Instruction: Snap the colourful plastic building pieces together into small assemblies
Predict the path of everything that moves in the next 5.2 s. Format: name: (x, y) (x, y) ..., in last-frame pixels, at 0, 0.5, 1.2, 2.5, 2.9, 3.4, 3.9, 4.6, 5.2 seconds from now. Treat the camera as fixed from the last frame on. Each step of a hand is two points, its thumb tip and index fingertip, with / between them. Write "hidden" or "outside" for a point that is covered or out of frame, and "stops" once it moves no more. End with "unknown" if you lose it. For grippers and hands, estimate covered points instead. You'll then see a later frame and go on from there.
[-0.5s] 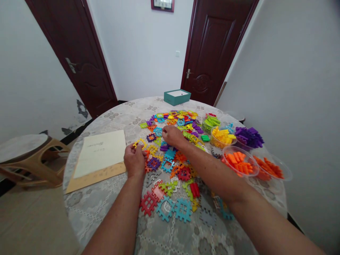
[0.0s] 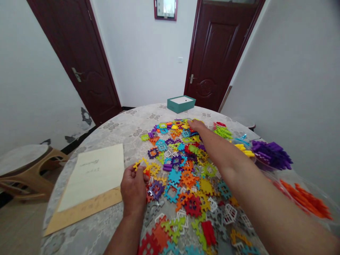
orange ridged roof piece: hidden hidden hidden (190, 193) (201, 184) (212, 171) (194, 190) (160, 183) (169, 181)
flat orange square piece: hidden hidden hidden hidden hidden hidden hidden (193, 206) (191, 193)
left hand: (143, 167)/(140, 166) (143, 166)/(142, 166) (147, 166)/(144, 165) (150, 168)/(148, 162) (156, 172)/(154, 165) (156, 173)/(153, 165) (190, 195)/(185, 175) (165, 182)/(164, 171) (177, 185)/(172, 169)
right hand: (187, 120)/(192, 122) (179, 127)/(186, 126) (174, 149)/(176, 147) (194, 199)/(186, 184) (204, 192)/(196, 176) (211, 179)/(210, 163) (199, 200)/(190, 185) (201, 212)/(191, 199) (197, 199)/(196, 195)

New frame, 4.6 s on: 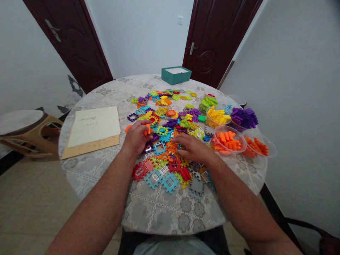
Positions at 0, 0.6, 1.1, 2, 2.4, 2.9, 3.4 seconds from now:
orange ridged roof piece: (147, 130) (154, 128) (156, 129) (160, 129) (162, 130) (160, 129) (162, 133)
flat orange square piece: (172, 147) (172, 141) (170, 140) (174, 134) (174, 136) (177, 132) (177, 132)
left hand: (150, 128)/(150, 123) (159, 130)/(157, 121) (161, 132)/(160, 124) (164, 133)/(163, 124) (166, 135)/(164, 126) (164, 133)/(162, 128) (166, 137)/(164, 129)
right hand: (177, 151)/(171, 143) (176, 144)/(176, 143) (175, 145)/(174, 141) (182, 136)/(178, 135) (178, 137)/(175, 138) (182, 132)/(181, 135) (182, 131)/(183, 133)

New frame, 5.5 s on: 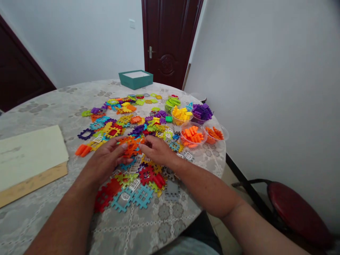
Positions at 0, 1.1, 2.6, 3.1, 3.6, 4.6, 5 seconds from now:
flat orange square piece: (131, 146) (140, 142) hidden hidden hidden hidden hidden
left hand: (130, 145)/(128, 138) (138, 150)/(136, 143) (107, 144)/(108, 139) (113, 146)/(115, 143) (121, 147)/(120, 141) (115, 142)/(114, 142) (112, 141)/(108, 144)
right hand: (138, 147)/(144, 150) (139, 145)/(138, 138) (155, 128)/(149, 128) (153, 139)/(150, 139) (152, 129)/(151, 132) (134, 132)/(130, 131) (141, 133)/(141, 133)

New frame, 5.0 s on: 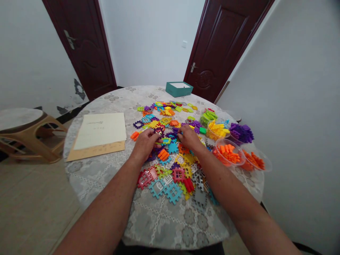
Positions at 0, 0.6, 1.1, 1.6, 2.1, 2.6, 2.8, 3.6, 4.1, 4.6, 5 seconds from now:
solid purple square piece: (170, 135) (170, 135) (172, 133) (177, 131) (167, 136) (156, 132) (156, 132) (156, 135) hidden hidden hidden
dark purple square piece: hidden hidden hidden hidden hidden (178, 130) (177, 131) (183, 128) (161, 134) (156, 135) (156, 133)
left hand: (161, 134)/(158, 136) (162, 134)/(158, 137) (162, 135)/(158, 136) (164, 135)/(162, 134) (168, 139)/(168, 137) (158, 134)/(154, 132) (158, 135)/(154, 133) (154, 130)/(157, 132) (155, 127)/(162, 131) (159, 136)/(156, 132) (159, 134)/(157, 131)
right hand: (179, 134)/(178, 134) (174, 138)/(171, 135) (174, 137)/(172, 135) (180, 134)/(177, 128) (170, 141)/(167, 132) (182, 132)/(180, 129) (178, 134)/(179, 132) (183, 131)/(181, 131) (169, 128)/(169, 130) (180, 124)/(178, 123) (184, 127)/(184, 127)

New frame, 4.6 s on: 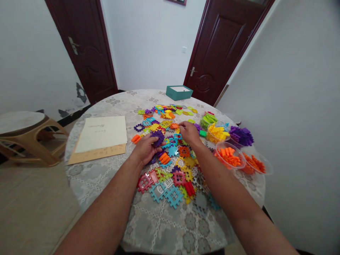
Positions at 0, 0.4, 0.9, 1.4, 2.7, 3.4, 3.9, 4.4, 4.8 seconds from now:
purple lattice square piece: hidden hidden hidden hidden (160, 140) (154, 136) (155, 137) (155, 136) (159, 134)
purple open square piece: hidden hidden hidden hidden hidden hidden hidden (175, 129) (168, 128)
right hand: (181, 127)/(178, 126) (185, 131)/(184, 130) (181, 133)/(183, 132) (183, 129)/(184, 130) (163, 133)/(163, 136) (175, 136)/(172, 135) (172, 139)/(168, 138) (175, 133)/(174, 132) (173, 129)/(175, 131)

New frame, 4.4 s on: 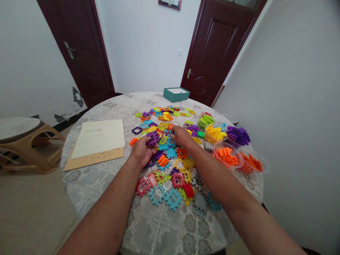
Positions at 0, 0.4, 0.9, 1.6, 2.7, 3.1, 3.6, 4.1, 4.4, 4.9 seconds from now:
purple open square piece: (173, 131) (166, 130) (161, 137) (160, 134) (241, 127) (237, 131) hidden hidden hidden hidden
left hand: (152, 138)/(152, 136) (157, 137)/(156, 136) (161, 137)/(161, 136) (161, 136)/(163, 137) (163, 139)/(161, 136) (163, 140)/(161, 137) (163, 140)/(161, 136) (164, 140)/(162, 137) (164, 141)/(162, 138) (160, 138)/(158, 136)
right hand: (173, 135)/(172, 133) (170, 131)/(172, 132) (164, 137)/(166, 139) (160, 138)/(162, 131) (241, 128)/(243, 128) (239, 128)/(241, 128) (238, 128)/(242, 123) (238, 129)/(235, 124) (230, 135)/(225, 132) (221, 134)/(215, 133)

